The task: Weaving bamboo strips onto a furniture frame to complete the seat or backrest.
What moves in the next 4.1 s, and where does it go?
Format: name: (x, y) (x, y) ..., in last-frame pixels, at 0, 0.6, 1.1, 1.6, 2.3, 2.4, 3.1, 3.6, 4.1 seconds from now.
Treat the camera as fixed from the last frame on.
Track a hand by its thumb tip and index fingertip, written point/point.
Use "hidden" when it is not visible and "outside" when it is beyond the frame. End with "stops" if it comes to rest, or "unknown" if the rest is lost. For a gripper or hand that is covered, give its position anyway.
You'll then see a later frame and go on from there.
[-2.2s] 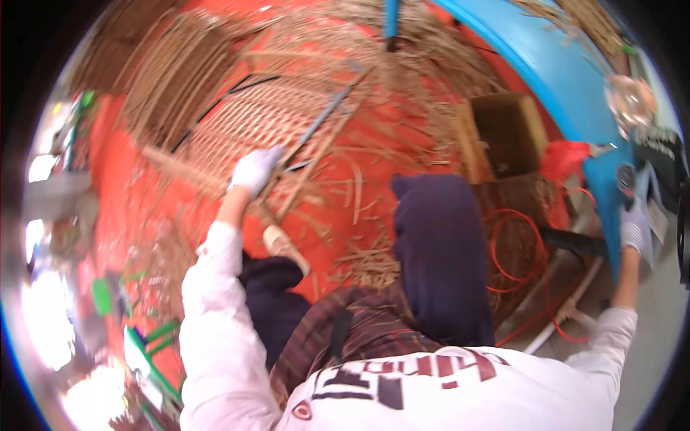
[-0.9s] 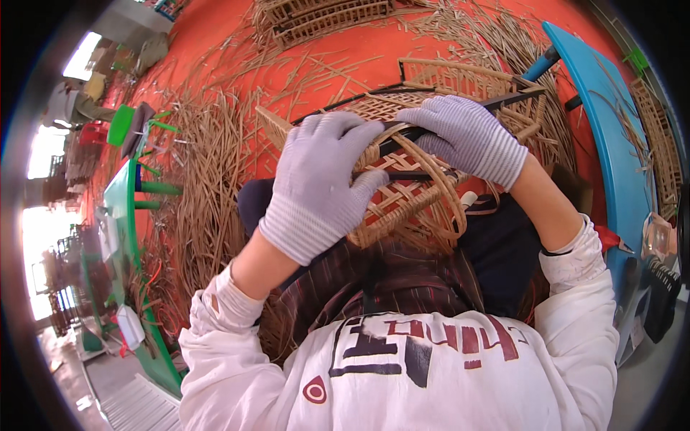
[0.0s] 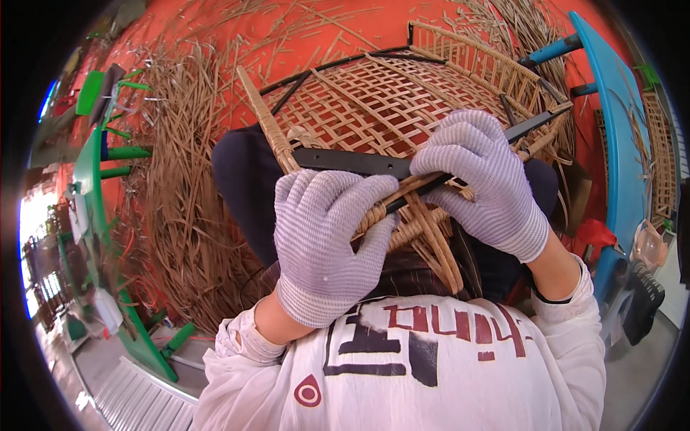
woven wicker panel with black metal frame: (394, 129) (395, 114) (472, 85) (436, 50) (397, 65) (409, 65) (452, 74) (446, 73) (432, 70)
left hand: (371, 217)/(384, 186) (378, 191)/(400, 158) (455, 5)/outside outside (249, 44)/(228, 27) (263, 37)/(246, 24) (287, 12)/outside outside outside
right hand: (435, 192)/(425, 166) (447, 172)/(439, 137) (487, 223)/(506, 211) (480, 172)/(485, 158) (424, 45)/(454, 62) (439, 36)/(466, 57) (468, 146)/(463, 149) (368, 104)/(364, 95) (359, 83)/(355, 78)

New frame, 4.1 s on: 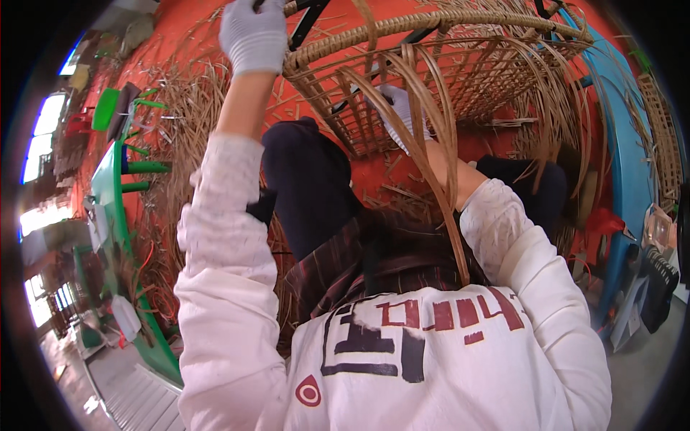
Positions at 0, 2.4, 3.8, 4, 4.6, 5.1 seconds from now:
woven wicker panel with black metal frame: (431, 75) hidden hidden (337, 52) outside outside
right hand: (368, 93)/(364, 88) (388, 172)/(390, 173) (385, 165)/(383, 168) (384, 166)/(384, 171) (389, 171)/(390, 175) (416, 171)/(420, 171)

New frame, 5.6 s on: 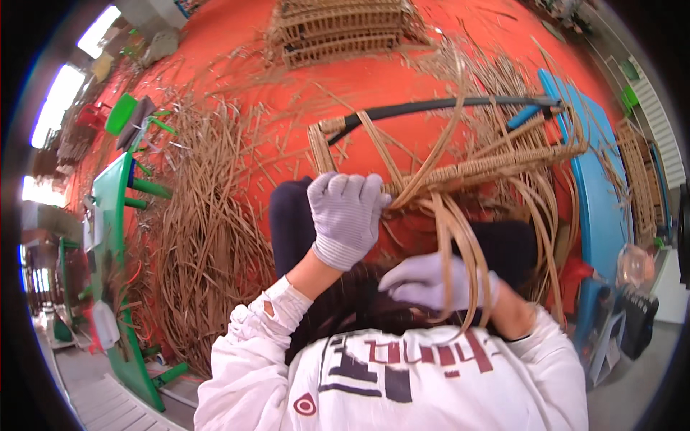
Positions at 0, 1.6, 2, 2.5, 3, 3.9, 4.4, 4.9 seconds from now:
woven wicker panel with black metal frame: (447, 167) (462, 213) (457, 206) (455, 207) (468, 218) (442, 249) (446, 261) (440, 266)
long tan weaving strip: (440, 145) (445, 191) (410, 174) (421, 176) (441, 213) (415, 189) (375, 187) (436, 234)
left hand: (381, 194)/(375, 182) (379, 236)/(389, 223) (379, 240)/(389, 226) (379, 241)/(391, 227) (388, 258)/(396, 239) (367, 211)/(366, 198) (372, 239)/(371, 219) (369, 258)/(363, 236)
right hand: (402, 287)/(392, 281) (409, 255)/(413, 237) (399, 262)/(402, 239) (412, 260)/(417, 234) (408, 268)/(403, 241) (387, 246)/(387, 230) (345, 166)/(368, 173) (423, 215)/(421, 213)

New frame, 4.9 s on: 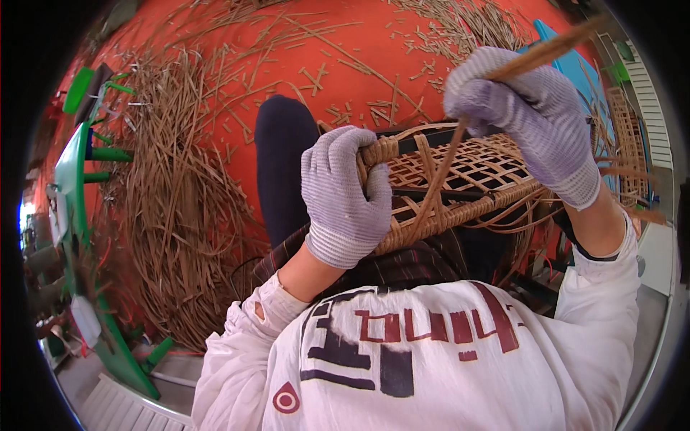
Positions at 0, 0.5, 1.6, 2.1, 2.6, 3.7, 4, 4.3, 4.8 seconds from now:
woven wicker panel with black metal frame: (458, 175) (454, 173) (453, 168) (467, 174) (458, 170) (443, 169) (446, 162) (475, 149) (476, 150)
long tan weaving strip: (458, 135) (382, 104) (381, 101) (371, 107) (363, 77) (370, 183) (374, 182) (373, 161) (370, 154)
left hand: (372, 169)/(369, 137) (368, 171)/(368, 136) (365, 167)/(371, 131) (361, 176)/(369, 129) (359, 159)/(367, 130) (384, 155)/(375, 116) (378, 132)/(369, 100) (377, 114)/(362, 85) (373, 112)/(365, 84)
right hand: (467, 91)/(454, 99) (353, 64)/(370, 77) (349, 51)/(374, 72) (344, 69)/(366, 90) (333, 29)/(357, 54) (331, 87)/(355, 98) (349, 38)/(362, 24) (405, 134)/(395, 119) (376, 127)/(373, 135)

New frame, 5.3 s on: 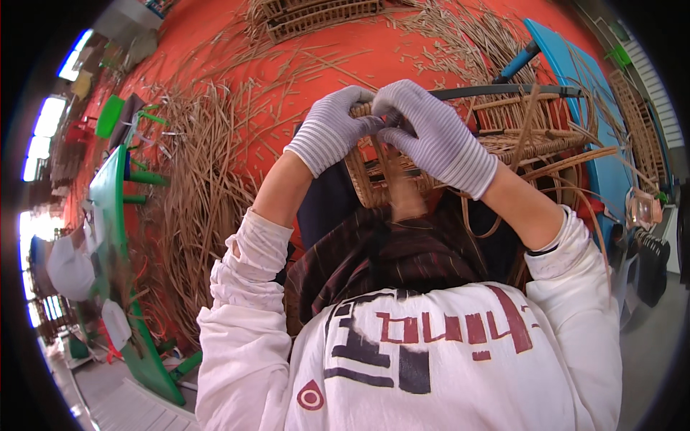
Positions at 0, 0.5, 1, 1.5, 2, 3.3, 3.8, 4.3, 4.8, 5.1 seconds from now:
woven wicker panel with black metal frame: (464, 145) (458, 140) (457, 154) (455, 160) (451, 158) (472, 150) (462, 147) (459, 159) (457, 162) (465, 158)
long tan weaving strip: (388, 162) (410, 168) (426, 88) (396, 87) (385, 105) (382, 159) (385, 133) (399, 109) (392, 114) hidden
left hand: (382, 123)/(371, 103) (375, 120)/(371, 101) (388, 140)/(384, 115) (391, 129)/(379, 118) (394, 135)/(379, 118) (390, 125)/(382, 103) (390, 119)/(384, 102) (390, 118)/(383, 109) (399, 129)/(391, 107) (396, 122)/(387, 106)
right hand: (390, 125)/(376, 116) (410, 158)/(391, 148) (425, 83)/(404, 108) (392, 72)/(390, 108) (340, 77)/(352, 95) (403, 165)/(397, 126) (407, 137)/(396, 125) (385, 84)/(389, 84) (374, 104)/(388, 103) (391, 56)/(395, 55)

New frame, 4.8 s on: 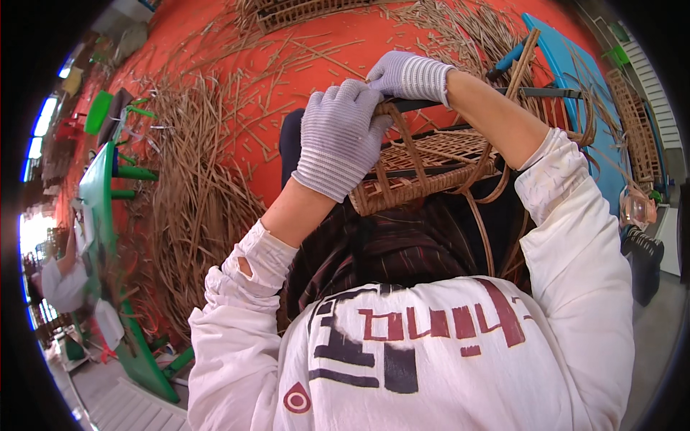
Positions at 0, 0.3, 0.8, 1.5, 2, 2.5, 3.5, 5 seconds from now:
woven wicker panel with black metal frame: (447, 156) (456, 152) (470, 144) (470, 143) (473, 137) (461, 126) (467, 137) (453, 134)
left hand: (387, 121)/(378, 98) (383, 114)/(374, 97) (370, 110)/(371, 95) (373, 118)/(368, 102) (375, 123)/(377, 102) (377, 131)/(378, 108) stops
right hand: (362, 95)/(377, 94) (380, 46)/(384, 44) (406, 124)/(400, 112) (375, 116)/(368, 123) (378, 116)/(374, 124) (376, 122)/(366, 123) (375, 127)/(371, 133) (403, 135)/(391, 125)

